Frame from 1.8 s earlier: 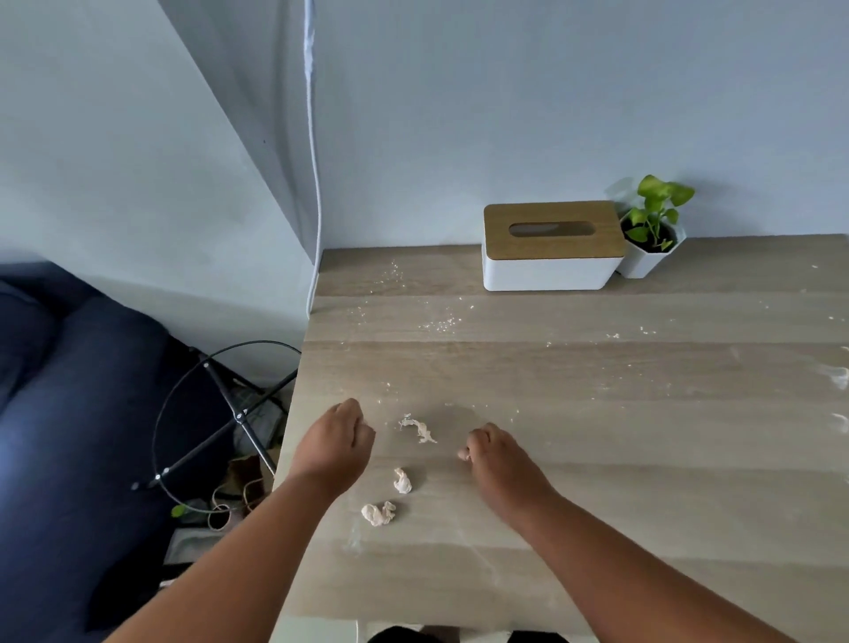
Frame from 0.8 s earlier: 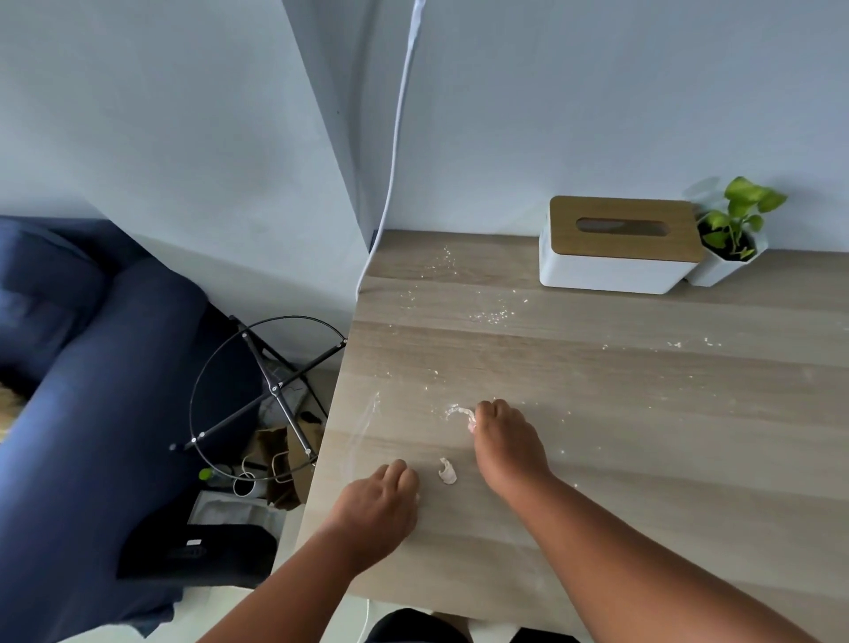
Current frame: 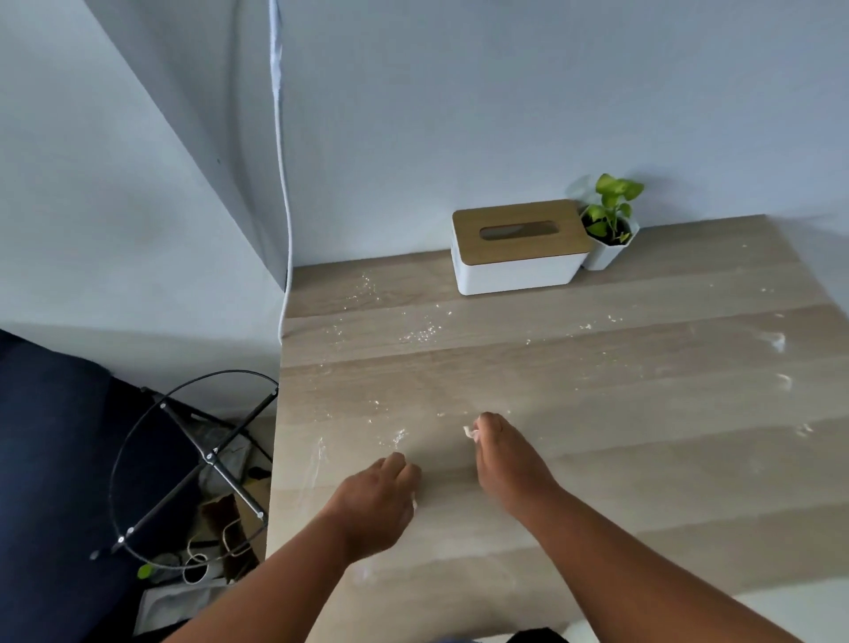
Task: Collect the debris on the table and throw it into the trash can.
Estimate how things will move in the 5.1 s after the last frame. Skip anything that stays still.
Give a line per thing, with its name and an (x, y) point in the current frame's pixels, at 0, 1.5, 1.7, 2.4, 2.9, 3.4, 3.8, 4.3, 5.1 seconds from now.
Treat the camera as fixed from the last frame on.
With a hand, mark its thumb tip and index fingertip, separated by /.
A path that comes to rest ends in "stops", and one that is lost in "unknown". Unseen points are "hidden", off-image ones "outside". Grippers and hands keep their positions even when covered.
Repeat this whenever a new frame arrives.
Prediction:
twisted tissue scrap: (470, 432) (764, 478) hidden hidden hidden hidden hidden hidden outside
left hand: (408, 497)/(406, 486) (634, 423)/(618, 445) (712, 440)/(704, 468) outside outside outside outside outside (837, 509)/(845, 505)
right hand: (483, 439)/(479, 436) (757, 481)/(775, 508) (828, 503)/(832, 537) outside outside outside outside outside outside

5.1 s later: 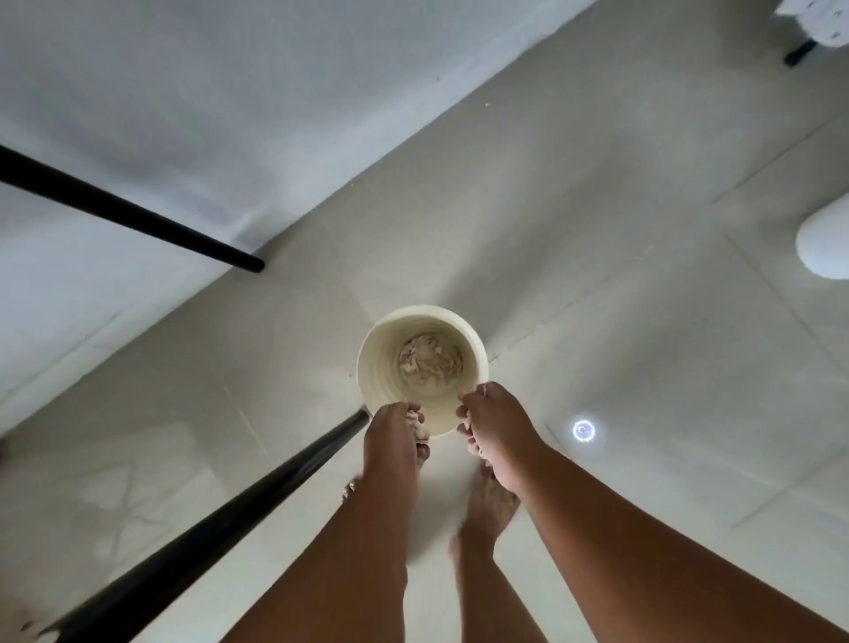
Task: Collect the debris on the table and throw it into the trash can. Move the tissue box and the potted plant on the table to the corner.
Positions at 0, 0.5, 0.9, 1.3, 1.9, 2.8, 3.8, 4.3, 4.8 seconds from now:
twisted tissue scrap: (468, 414) (452, 406) hidden hidden hidden hidden hidden hidden hidden
crumpled tissue wad: (421, 430) (410, 405) hidden hidden hidden hidden hidden hidden hidden
left hand: (411, 416)/(417, 408) (406, 404)/(411, 393) (390, 390)/(393, 388) (386, 379)/(396, 376) (343, 547)/(350, 547) outside unknown
right hand: (469, 402)/(465, 405) (453, 401)/(452, 398) (452, 377)/(453, 368) (469, 367)/(461, 357) (521, 504)/(507, 496) outside unknown

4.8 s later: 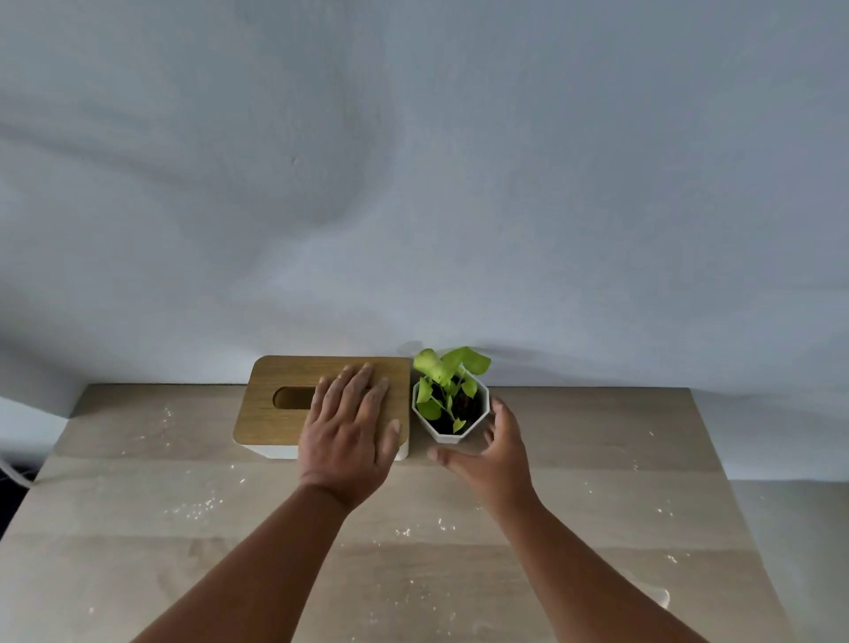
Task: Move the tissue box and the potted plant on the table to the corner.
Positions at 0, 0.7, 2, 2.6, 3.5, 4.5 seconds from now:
green plant in white pot: (450, 402) (462, 407) (659, 397) (694, 402) stops
left hand: (390, 420)/(378, 384) (392, 420)/(378, 383) (393, 420)/(377, 385) (394, 420)/(377, 384) (395, 422)/(378, 387) (260, 442)/(219, 388)
right hand: (428, 456)/(477, 398) (445, 445)/(493, 398) (624, 423)/(685, 398) (656, 420)/(719, 406) (643, 449)/(723, 449) (349, 452)/(413, 398)

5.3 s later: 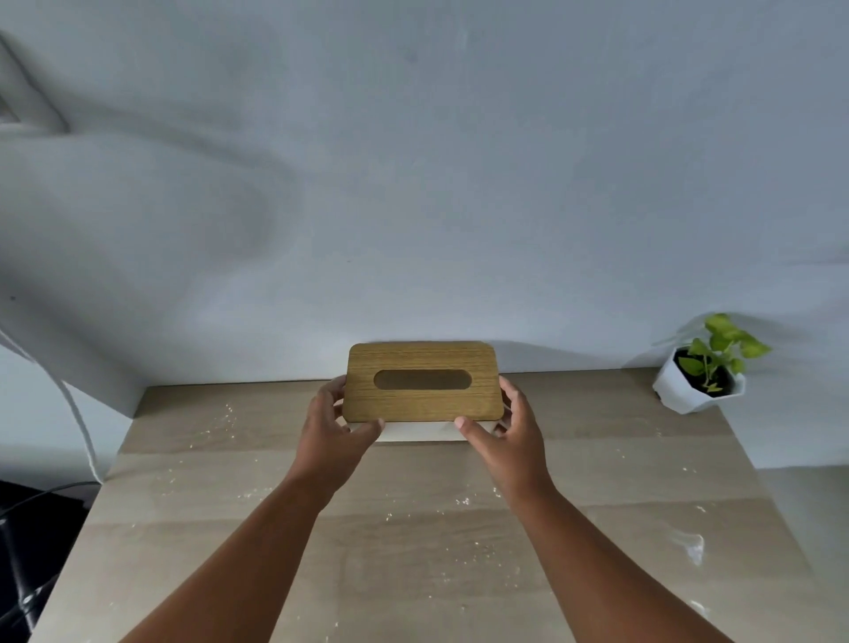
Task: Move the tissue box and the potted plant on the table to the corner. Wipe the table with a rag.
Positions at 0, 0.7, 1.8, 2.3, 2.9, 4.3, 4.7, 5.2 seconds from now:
white tissue box with wooden lid: (423, 390) (599, 395) (622, 390) (621, 383) (625, 383) (626, 399) stops
left hand: (378, 422)/(352, 380) (557, 425)/(539, 383) (581, 423)/(565, 396) (585, 414)/(569, 390) (588, 415)/(561, 391) outside outside outside
right hand: (458, 422)/(494, 381) (650, 430)/(673, 394) (675, 427)/(699, 407) (677, 412)/(695, 399) (686, 418)/(705, 400) outside outside outside

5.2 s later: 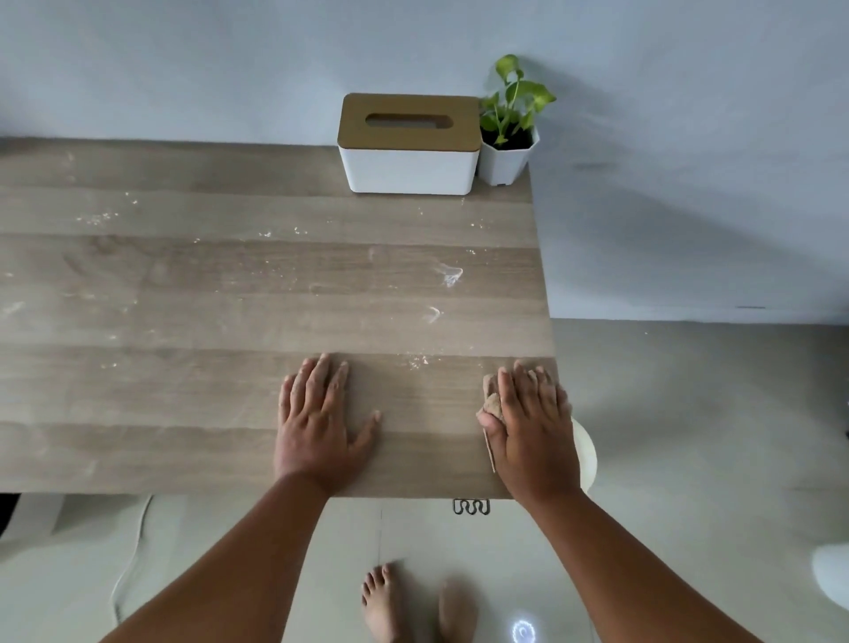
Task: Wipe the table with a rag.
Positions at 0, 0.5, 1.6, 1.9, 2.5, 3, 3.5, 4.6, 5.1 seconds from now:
beige rag: (517, 412) (484, 320) (496, 367) (408, 400) (445, 375) (482, 326) (509, 325) (487, 297) (408, 272)
left hand: (374, 413)/(339, 365) (374, 413)/(337, 364) (357, 409)/(338, 364) (345, 406)/(338, 367) (348, 406)/(339, 366) (349, 405)/(340, 365) (349, 406)/(340, 364) stops
right hand: (490, 415)/(504, 377) (458, 320)/(475, 296) (468, 373)/(481, 346) (378, 421)/(388, 384) (414, 394)/(431, 354) (456, 331)/(473, 308) (488, 332)/(505, 311) (470, 306)/(480, 286) (393, 289)/(400, 267)

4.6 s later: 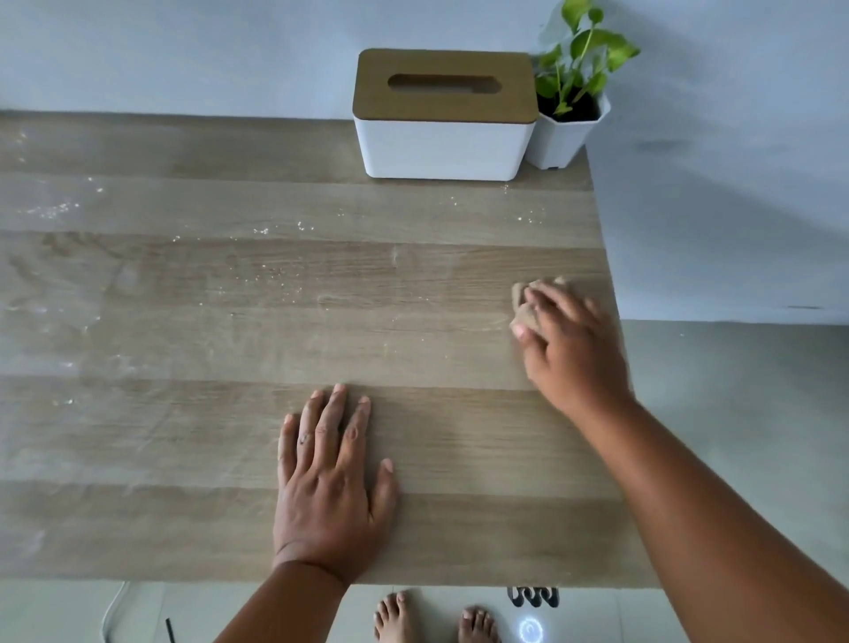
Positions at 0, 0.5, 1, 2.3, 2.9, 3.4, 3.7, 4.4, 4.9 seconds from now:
beige rag: (545, 312) (444, 278) (449, 216) (409, 236) (420, 301) (499, 322) (460, 458) (504, 474) (435, 397)
left hand: (382, 462)/(359, 404) (381, 463)/(358, 405) (383, 464)/(360, 404) (381, 463)/(357, 402) (381, 463)/(355, 402) (379, 460)/(353, 398) (369, 458)/(353, 399) stops
right hand: (525, 324)/(534, 297) (425, 301)/(432, 272) (422, 223)/(434, 212) (384, 250)/(394, 231) (396, 320)/(402, 288) (469, 337)/(478, 304) (437, 492)/(437, 431) (484, 499)/(492, 441) (406, 424)/(417, 375)

